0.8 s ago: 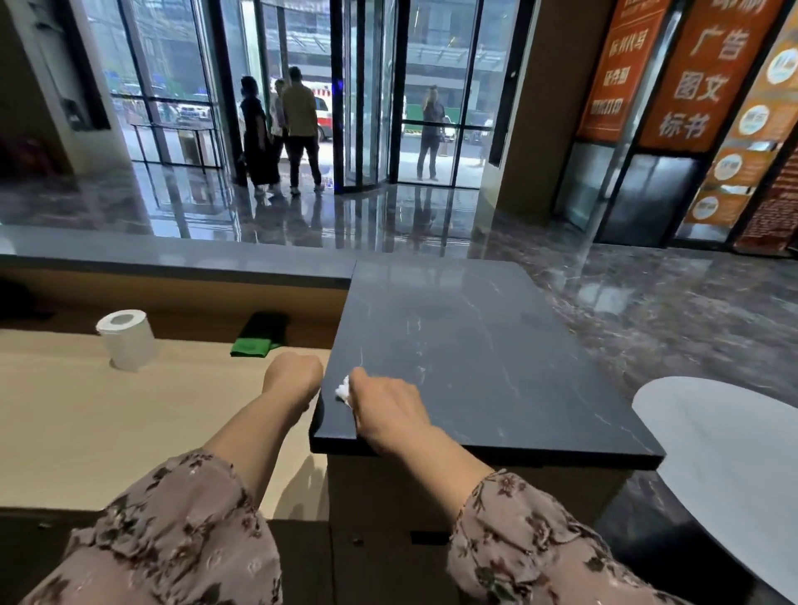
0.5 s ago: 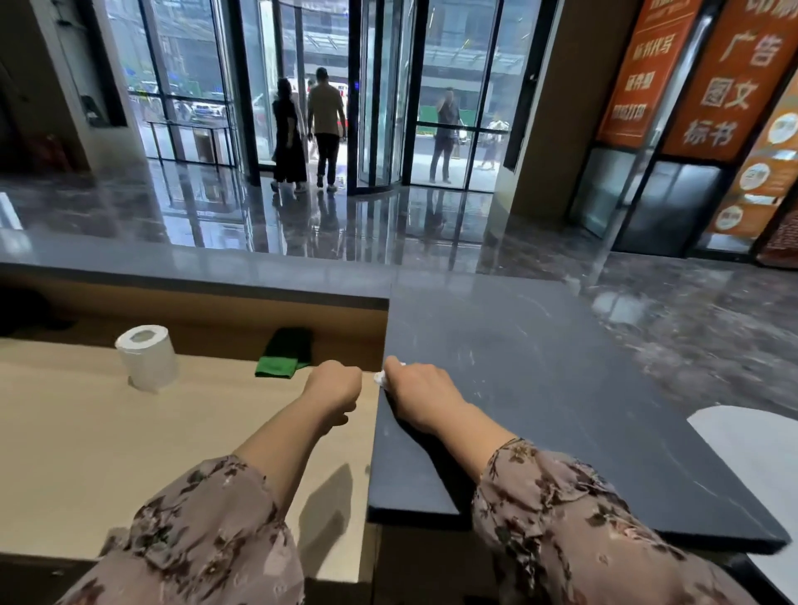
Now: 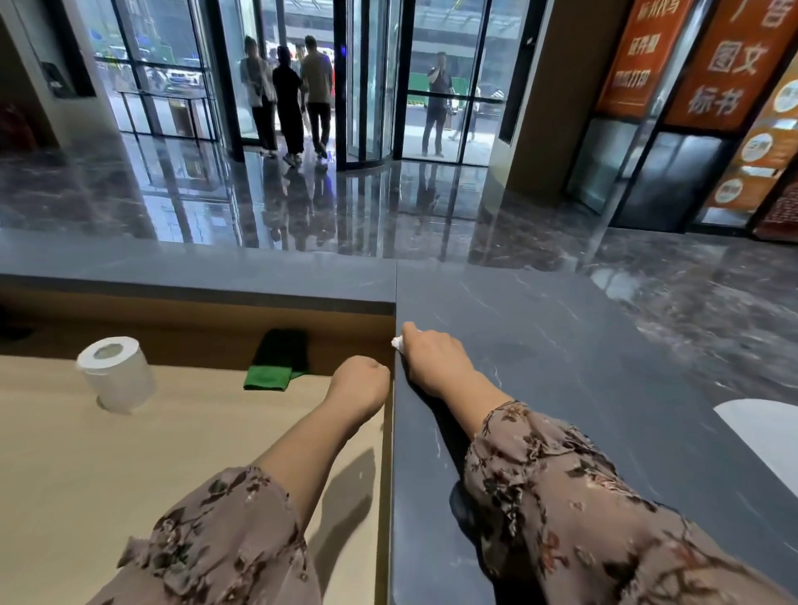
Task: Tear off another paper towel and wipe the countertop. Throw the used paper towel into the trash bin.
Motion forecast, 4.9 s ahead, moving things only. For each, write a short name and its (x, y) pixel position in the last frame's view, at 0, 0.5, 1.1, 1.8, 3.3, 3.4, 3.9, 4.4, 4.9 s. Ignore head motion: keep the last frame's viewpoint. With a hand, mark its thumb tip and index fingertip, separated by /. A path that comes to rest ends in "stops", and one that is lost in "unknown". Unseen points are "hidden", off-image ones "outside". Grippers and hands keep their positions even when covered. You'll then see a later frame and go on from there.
crumpled white paper towel: (398, 343) (474, 318) (509, 368) (556, 309) (675, 425) (685, 447) (741, 566) outside outside
left hand: (373, 381)/(378, 386) (425, 335)/(431, 340) (472, 350)/(471, 344) (556, 354)/(543, 358) (574, 414)/(548, 410) (579, 427)/(547, 418) (656, 522)/(630, 493) outside outside
right hand: (414, 348)/(411, 340) (483, 318)/(486, 316) (526, 380)/(523, 370) (570, 314)/(572, 308) (696, 445)/(695, 431) (709, 471)/(705, 453) (754, 582)/(773, 583) outside outside

